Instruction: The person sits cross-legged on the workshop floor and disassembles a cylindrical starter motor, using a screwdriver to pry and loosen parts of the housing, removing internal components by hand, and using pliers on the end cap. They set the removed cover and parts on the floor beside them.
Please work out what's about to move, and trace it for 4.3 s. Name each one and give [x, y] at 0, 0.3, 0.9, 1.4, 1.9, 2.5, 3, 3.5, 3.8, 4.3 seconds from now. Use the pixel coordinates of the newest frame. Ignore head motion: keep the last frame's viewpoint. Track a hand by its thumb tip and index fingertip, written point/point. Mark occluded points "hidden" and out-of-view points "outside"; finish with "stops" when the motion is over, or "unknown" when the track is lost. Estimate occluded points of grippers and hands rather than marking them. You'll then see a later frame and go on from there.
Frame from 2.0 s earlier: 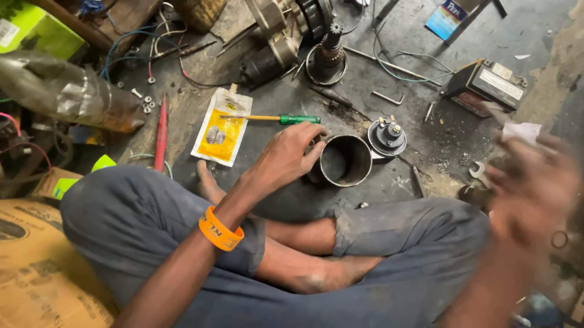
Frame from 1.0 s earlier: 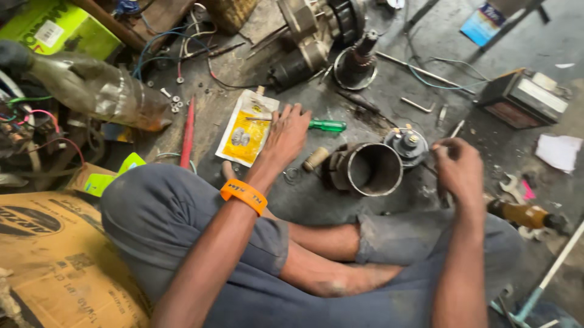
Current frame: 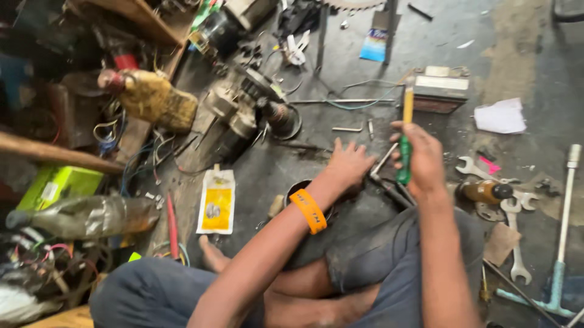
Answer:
green-handled screwdriver with yellow shaft: [407, 128] [389, 140] [278, 198] [327, 214] [328, 251] [318, 253] [313, 255] [289, 255] [286, 245] [288, 242]
black motor end cap with terminal studs: [351, 159] [350, 156] [263, 209] [267, 212] [255, 210] [257, 212] [258, 214] [248, 207] [246, 205] [256, 207]
left hand: [361, 182]/[372, 157] [353, 177]/[357, 143] [229, 193]/[259, 195] [249, 198]/[261, 189] [240, 196]/[253, 187] [243, 198]/[255, 187] [254, 205]/[262, 189] [244, 200]/[252, 197] [238, 194]/[247, 196] [248, 195]/[252, 202]
right hand: [410, 127]/[396, 125] [388, 139]/[378, 137] [266, 227]/[279, 190] [339, 247]/[341, 213] [349, 286]/[345, 257] [339, 287]/[334, 256] [338, 278]/[318, 260] [298, 283]/[295, 249] [300, 279]/[301, 246] [318, 271]/[311, 234]

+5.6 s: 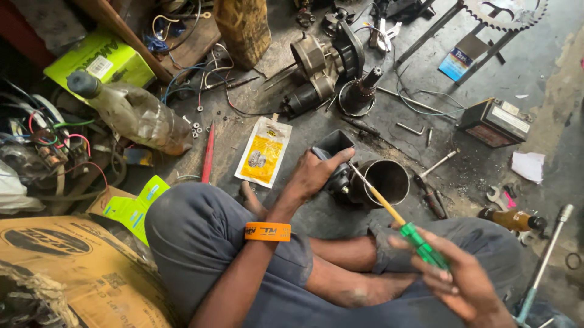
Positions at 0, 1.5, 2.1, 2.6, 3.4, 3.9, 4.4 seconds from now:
green-handled screwdriver with yellow shaft: [395, 216] [391, 218] [396, 215] [402, 214] [408, 209] [427, 216] [446, 230]
black motor end cap with terminal studs: [337, 169] [340, 168] [337, 167] [337, 169] [334, 176] [319, 168] [314, 155]
left hand: [349, 153]/[345, 160] [353, 151]/[346, 156] [351, 152]/[343, 158] [349, 149]/[345, 158] [334, 145]/[351, 153] [327, 143]/[327, 155] [308, 128]/[318, 140]
right hand: [431, 237]/[400, 226] [414, 246]/[401, 227] [412, 252]/[423, 229] [419, 249]/[425, 228] [428, 242]/[431, 220] [446, 248]/[451, 228] [465, 270]/[458, 239]

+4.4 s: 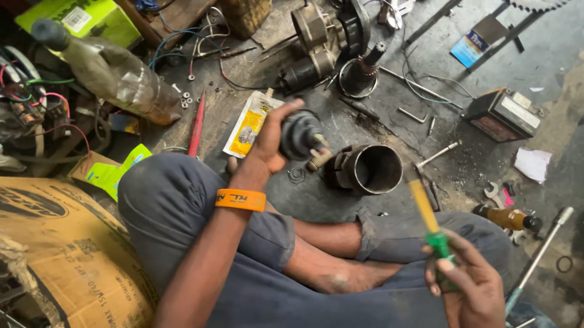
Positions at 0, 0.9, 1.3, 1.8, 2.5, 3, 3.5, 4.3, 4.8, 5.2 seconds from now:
green-handled screwdriver with yellow shaft: [430, 221] [399, 213] [397, 213] [392, 218] [386, 196] [390, 215] [382, 213] [374, 215] [378, 220] [378, 221]
black motor end cap with terminal studs: [301, 134] [340, 165] [340, 166] [347, 169] [340, 167] [330, 181] [330, 177] stops
left hand: [296, 104]/[307, 118] [342, 139]/[349, 156] [341, 138]/[349, 156] [349, 142]/[345, 157] [338, 145]/[333, 147] [338, 155]/[328, 157] [335, 158]/[334, 155] [332, 155]/[336, 153] stops
right hand: [444, 264]/[441, 232] [424, 240]/[423, 222] [422, 240]/[417, 224] [411, 249]/[398, 226] [405, 235]/[406, 207] [399, 252]/[404, 225] [401, 252]/[405, 220] [389, 254]/[393, 229] [401, 263]/[397, 237] [395, 256]/[407, 233]

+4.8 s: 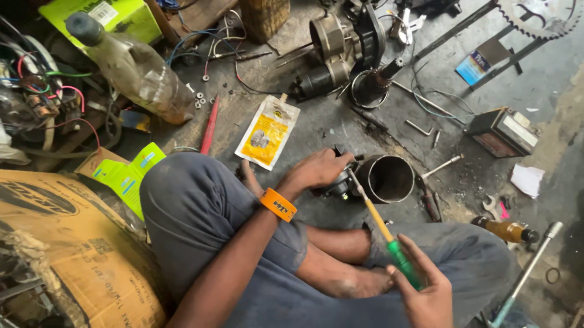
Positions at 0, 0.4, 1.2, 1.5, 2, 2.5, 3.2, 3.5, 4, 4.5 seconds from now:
green-handled screwdriver with yellow shaft: [383, 229] [385, 230] [369, 243] [370, 245] [379, 237] [387, 198] [371, 209] [384, 230] [394, 245] [394, 260]
black motor end cap with terminal studs: [339, 182] [340, 182] [343, 182] [343, 184] [346, 178] [331, 150] [321, 144] [316, 136] [312, 130] [360, 164]
left hand: [342, 166]/[348, 162] [341, 168]/[349, 161] [358, 167]/[346, 169] [361, 171]/[347, 168] [359, 157]/[345, 166] [344, 119]/[357, 131] [328, 113]/[342, 140] [321, 107]/[334, 131] [318, 104]/[315, 107] [362, 135]/[375, 153]
right hand: [406, 272]/[401, 246] [402, 265]/[413, 242] [385, 256]/[365, 251] [358, 250]/[365, 242] [367, 241]/[365, 243] [382, 199]/[371, 202] [365, 210]/[356, 212] [382, 239]/[376, 236] [390, 250]/[380, 241] [394, 296]/[394, 263]

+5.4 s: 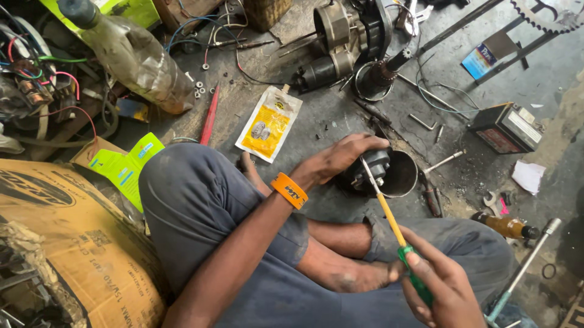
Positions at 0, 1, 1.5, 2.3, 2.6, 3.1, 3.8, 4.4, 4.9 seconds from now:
green-handled screwdriver with yellow shaft: [396, 230] [387, 224] [383, 226] [379, 227] [382, 217] [386, 218] [380, 224] [378, 215] [374, 215]
black motor end cap with terminal studs: [370, 167] [366, 158] [365, 153] [361, 153] [363, 154] [366, 149] [366, 146] stops
left hand: [381, 142]/[384, 155] [383, 141]/[382, 141] [375, 142]/[376, 146] [375, 145]/[374, 149] [376, 140]/[370, 144] [375, 137]/[370, 140] [376, 132]/[372, 135] [376, 131]/[366, 134] [375, 141]/[368, 143]
right hand: [414, 258]/[400, 233] [407, 261]/[392, 239] [389, 266]/[386, 230] [409, 256]/[381, 232] [388, 257]/[401, 234] [389, 266]/[400, 232] [392, 262]/[381, 229] [382, 262]/[387, 229] [381, 253]/[389, 228]

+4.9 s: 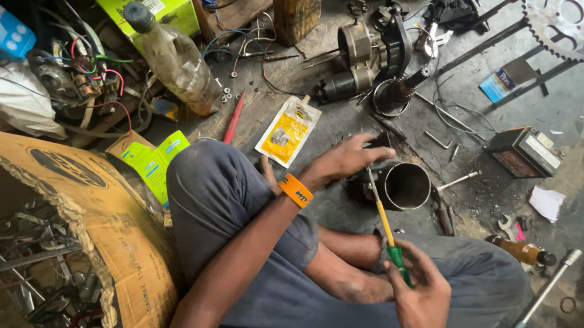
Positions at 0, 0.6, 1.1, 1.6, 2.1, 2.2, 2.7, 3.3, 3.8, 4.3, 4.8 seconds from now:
green-handled screwdriver with yellow shaft: [386, 227] [376, 244] [388, 237] [394, 226] [390, 236] [390, 239] [381, 248] [395, 249] [402, 238] stops
black motor end cap with terminal studs: [377, 159] [381, 167] [369, 148] [365, 152] [351, 138] [344, 140] [330, 142] [360, 147] [364, 144] [367, 149] [368, 149]
left hand: [390, 153]/[383, 156] [397, 169]/[381, 159] [385, 138]/[362, 133] [377, 122]/[390, 140] [366, 119]/[364, 134] [361, 124]/[353, 138] [343, 124]/[337, 137] [360, 112]/[379, 145] [357, 110]/[387, 134] [365, 114]/[389, 138] [366, 114]/[387, 140]
right hand: [390, 265]/[400, 242] [367, 257]/[373, 242] [378, 248]/[378, 240] [384, 229]/[382, 222] [381, 243]/[377, 237] [381, 247]/[377, 240] [375, 256]/[370, 251] [392, 281]/[395, 251] [411, 270]/[415, 242] stops

